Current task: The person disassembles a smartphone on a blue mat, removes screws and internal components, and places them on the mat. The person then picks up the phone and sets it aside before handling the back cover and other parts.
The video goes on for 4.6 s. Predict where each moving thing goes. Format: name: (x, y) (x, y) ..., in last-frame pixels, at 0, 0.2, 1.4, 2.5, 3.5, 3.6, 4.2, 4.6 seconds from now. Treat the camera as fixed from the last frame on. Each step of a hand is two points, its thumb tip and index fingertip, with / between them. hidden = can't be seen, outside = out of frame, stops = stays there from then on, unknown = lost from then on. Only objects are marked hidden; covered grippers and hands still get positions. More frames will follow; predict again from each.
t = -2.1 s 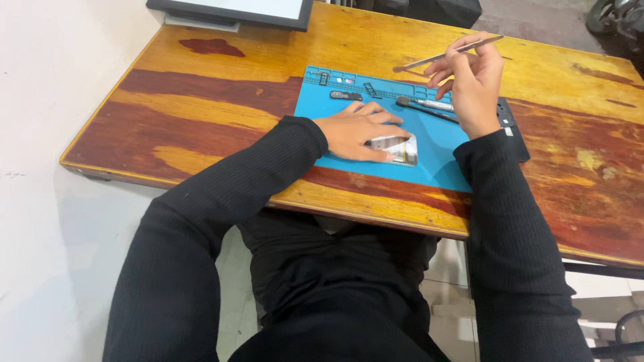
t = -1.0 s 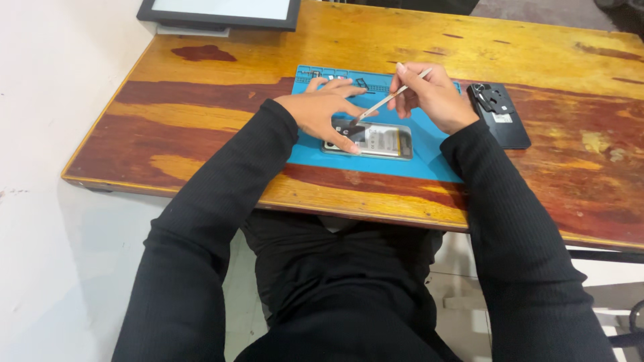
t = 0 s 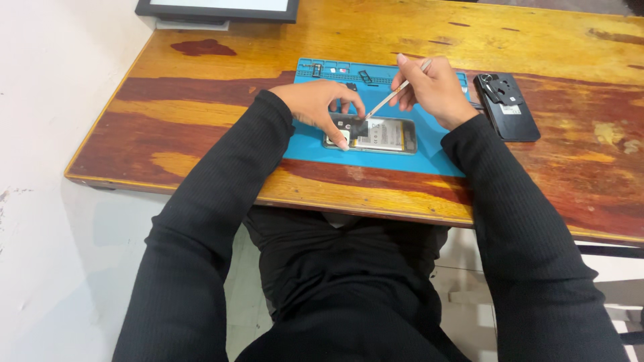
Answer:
metal pry tool: (396, 92) (393, 91) (403, 92) (393, 98) (398, 98) (405, 98) (417, 92) (450, 97)
opened silver smartphone: (370, 134) (370, 133) (371, 134) (371, 134) (371, 134) (370, 134) (371, 133) (388, 137)
left hand: (342, 151)/(360, 118) (343, 149)/(359, 118) (342, 151)/(363, 116) (343, 150)/(364, 118) (342, 151)/(364, 118) (342, 151)/(362, 118) (368, 152)/(384, 105) (393, 157)/(410, 119)
right hand: (401, 57)/(394, 88) (398, 60)/(393, 90) (409, 67)/(419, 97) (400, 79)/(411, 107) (408, 78)/(417, 105) (417, 75)/(426, 100) (430, 73)/(436, 95) (463, 73)/(473, 96)

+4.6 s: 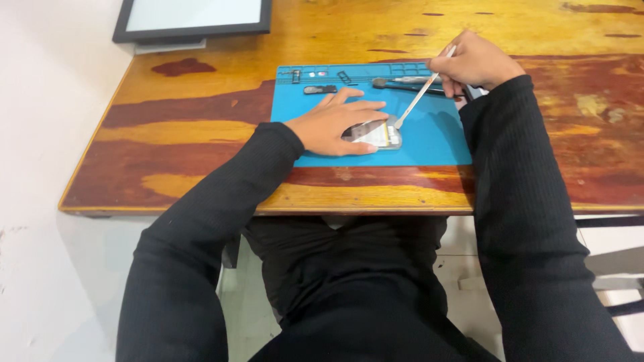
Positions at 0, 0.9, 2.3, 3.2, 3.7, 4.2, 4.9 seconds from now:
metal pry tool: (426, 87) (469, 40) (385, 120) stops
opened silver smartphone: (365, 134) (307, 90) hidden hidden hidden hidden hidden
black phone back cover with inner plate: (473, 95) (473, 95) (482, 98) (490, 84) (513, 96) hidden hidden
left hand: (371, 154)/(385, 114) (319, 97)/(314, 69) (287, 77)/(253, 78) (289, 83)/(259, 89) (290, 83)/(260, 86) (293, 81)/(262, 78) (298, 79)/(266, 78)
right hand: (432, 63)/(445, 84) (483, 14)/(484, 45) (475, 84)/(496, 85) (481, 82)/(497, 71) (498, 83)/(524, 84) (461, 95)/(489, 96) (466, 102)/(492, 84)

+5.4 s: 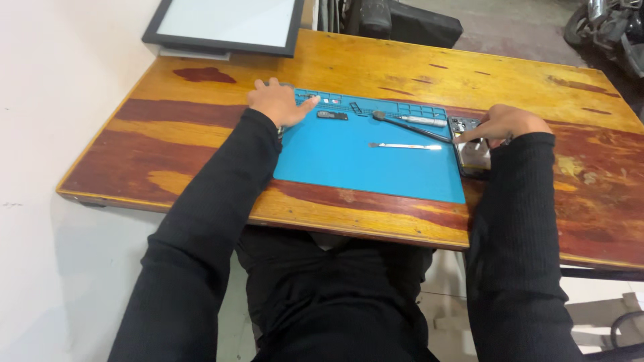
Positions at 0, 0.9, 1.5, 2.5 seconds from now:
opened black smartphone: (472, 147) (470, 138) (468, 137) (350, 158)
right hand: (460, 142)/(486, 144) (455, 151)/(488, 122) (456, 149)/(489, 116) (356, 185)/(337, 118)

